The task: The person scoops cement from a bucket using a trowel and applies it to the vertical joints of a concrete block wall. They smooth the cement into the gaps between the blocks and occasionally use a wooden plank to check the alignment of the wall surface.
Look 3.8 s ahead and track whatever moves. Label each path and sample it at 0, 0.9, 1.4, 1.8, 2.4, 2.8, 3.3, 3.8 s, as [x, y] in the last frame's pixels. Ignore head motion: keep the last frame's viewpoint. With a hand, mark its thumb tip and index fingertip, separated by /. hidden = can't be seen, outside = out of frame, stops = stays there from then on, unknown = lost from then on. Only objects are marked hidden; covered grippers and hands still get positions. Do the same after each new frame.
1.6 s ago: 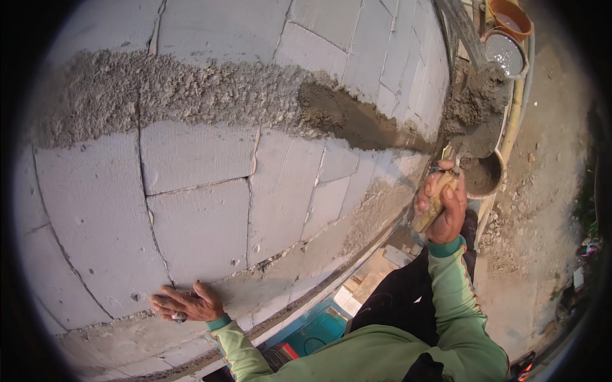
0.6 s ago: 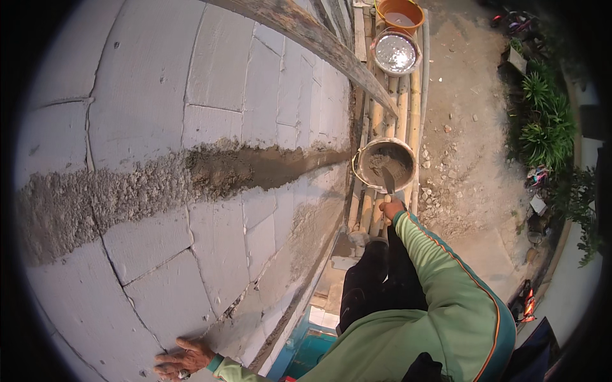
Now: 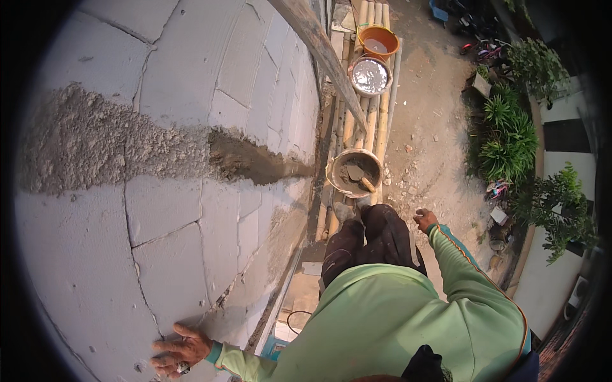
small clear plastic cup: hidden hidden hidden hidden [381, 50] [382, 91] [369, 187] [384, 95]
left hand: [174, 324]/[150, 343] [202, 159]/[143, 184] [217, 75]/[190, 64] [227, 70]/[206, 52] [198, 76]/[162, 68] unknown
right hand: [415, 219]/[417, 213] [429, 150]/[431, 146] [388, 61]/[387, 57] [378, 51]/[370, 46] [383, 55]/[385, 53] [387, 95]/[387, 90] [374, 190]/[376, 187] [384, 99]/[388, 99]

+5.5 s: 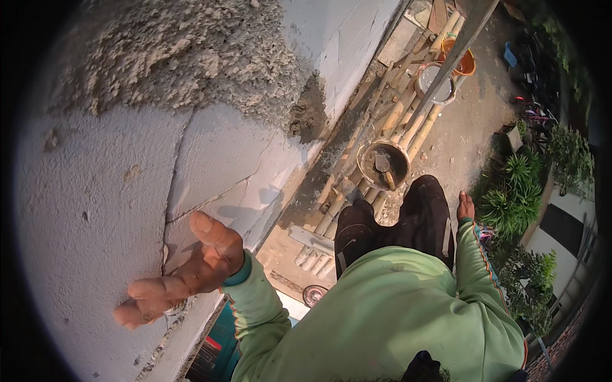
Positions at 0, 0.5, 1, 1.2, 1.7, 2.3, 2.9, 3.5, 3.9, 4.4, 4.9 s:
steel trowel with wooden handle: [384, 169] [384, 169] [384, 166] [391, 167] [384, 171] [388, 153] [402, 163] [380, 174] [393, 172] [391, 169] [391, 159]
left hand: [193, 217]/[131, 282] [178, 215]/[131, 273] unknown
right hand: [460, 188]/[461, 189] [395, 189]/[401, 185] [384, 186]/[387, 180] [394, 181]/[398, 178] [387, 184]/[388, 179] [393, 165]/[395, 166] [412, 175]/[413, 174] [383, 177]/[379, 179] [400, 172]/[395, 178] [394, 168]/[398, 175] [398, 168]/[401, 164]

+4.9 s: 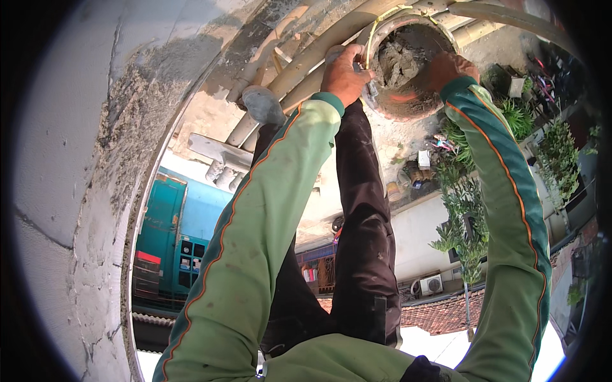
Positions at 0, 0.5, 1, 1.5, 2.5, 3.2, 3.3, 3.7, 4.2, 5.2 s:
steel trowel with wooden handle: [423, 55] [394, 68] [393, 63] [391, 75] [399, 60] [412, 66] [418, 55] [392, 63] [444, 82] hidden
cement bucket with yellow handle: [411, 66] [408, 63] [405, 62] [404, 61] [402, 62] [400, 59] [401, 61] [402, 55] [394, 64] [196, 193]
left hand: [374, 75]/[364, 54] [361, 70]/[350, 54] [360, 71]/[351, 54] [358, 70]/[346, 52] [360, 68]/[352, 54] [381, 91]/[359, 70] [383, 95]/[363, 76] [377, 80]/[363, 72] [366, 87]/[353, 64] [184, 330]/[176, 316]
right hand: [429, 80]/[437, 75] [393, 67]/[384, 70] [411, 87]/[416, 98] [403, 85]/[407, 92] [411, 71]/[403, 72] [439, 77]/[440, 79] [423, 77]/[423, 79] [401, 74]/[395, 92] [448, 108]/[454, 110] outside

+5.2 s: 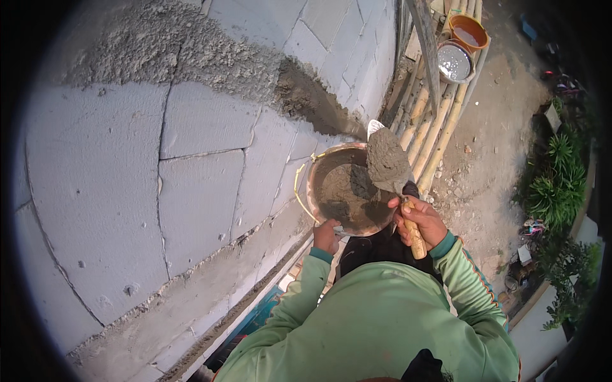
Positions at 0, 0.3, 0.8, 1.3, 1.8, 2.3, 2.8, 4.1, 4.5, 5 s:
steel trowel with wooden handle: [394, 179] [469, 172] [348, 183] [365, 211] [394, 200] [258, 157] [382, 201] [269, 161] [378, 186] [369, 215]
cement bucket with yellow handle: [352, 189] [343, 207] [340, 206] [362, 201] [349, 194] [350, 193] [365, 198] [359, 195] [365, 202] [357, 189]
left hand: [337, 222]/[335, 219] [328, 236]/[328, 233] [328, 232]/[325, 225] [334, 228]/[322, 203] [332, 225]/[327, 221] [314, 229]/[312, 224] [341, 224]/[328, 203] [326, 231]/[313, 219] [341, 227]/[327, 207] [336, 220]/[321, 209]
right hand: [405, 211]/[394, 205] [425, 197]/[428, 178] [361, 228]/[363, 213] [381, 227]/[385, 224] [408, 245]/[389, 227] [247, 241]/[244, 203] [388, 213]/[396, 209] [260, 253]/[257, 222] [388, 212]/[394, 206] [383, 235]/[381, 238]

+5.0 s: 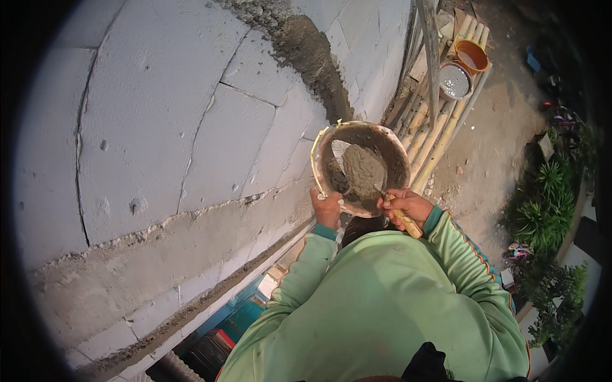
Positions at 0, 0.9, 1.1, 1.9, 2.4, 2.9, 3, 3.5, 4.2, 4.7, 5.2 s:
steel trowel with wooden handle: [373, 183] [306, 152] [369, 180] [368, 184] [512, 147] [339, 163] [362, 182] [371, 194] [442, 90] [265, 73] [368, 164]
cement bucket with yellow handle: [361, 169] [327, 201] [344, 191] [356, 176] [329, 201] [333, 195] [342, 190] [375, 177] [335, 188] [332, 193] [362, 177]
left hand: [338, 195]/[325, 185] [309, 225]/[303, 219] [323, 211]/[311, 203] [333, 202]/[320, 191] [313, 225]/[300, 220] [315, 217]/[303, 212] [323, 209]/[311, 201] [345, 201]/[337, 179] [318, 211]/[305, 207] [313, 217]/[302, 214] [330, 197]/[322, 182]
right hand: [385, 202]/[382, 206] [334, 180]/[338, 170] [384, 194]/[387, 189] [382, 210]/[374, 205] [452, 135]/[478, 111] [359, 192]/[360, 182] [379, 200]/[382, 193] [378, 204]/[384, 211] [433, 156]/[413, 114] [304, 115]/[308, 96] [379, 182]/[382, 180]

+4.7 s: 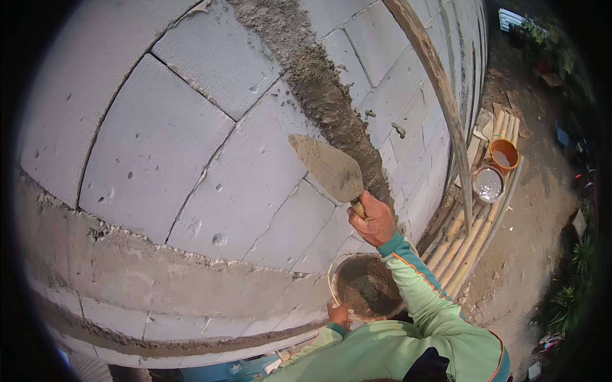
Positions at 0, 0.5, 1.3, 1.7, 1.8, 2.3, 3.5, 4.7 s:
steel trowel with wooden handle: [337, 178] [404, 264] [399, 277] [395, 266] [409, 249] [542, 172] [408, 270] outside
cement bucket with yellow handle: [368, 286] [397, 272] [409, 258] [384, 262] [378, 265] [361, 285] [409, 254] [375, 278]
left hand: [347, 305]/[338, 301] [366, 286]/[362, 273] [376, 276]/[373, 257] [363, 283]/[354, 275] [361, 287]/[351, 281] [343, 303]/[329, 302] [379, 273]/[375, 255] [359, 299]/[345, 297]
right hand: [359, 214]/[364, 200] [411, 280]/[414, 278] [408, 284]/[407, 294] [405, 289]/[400, 285] [418, 270]/[407, 266] [497, 162]/[519, 146] [415, 277]/[417, 281] [310, 55]/[325, 26]

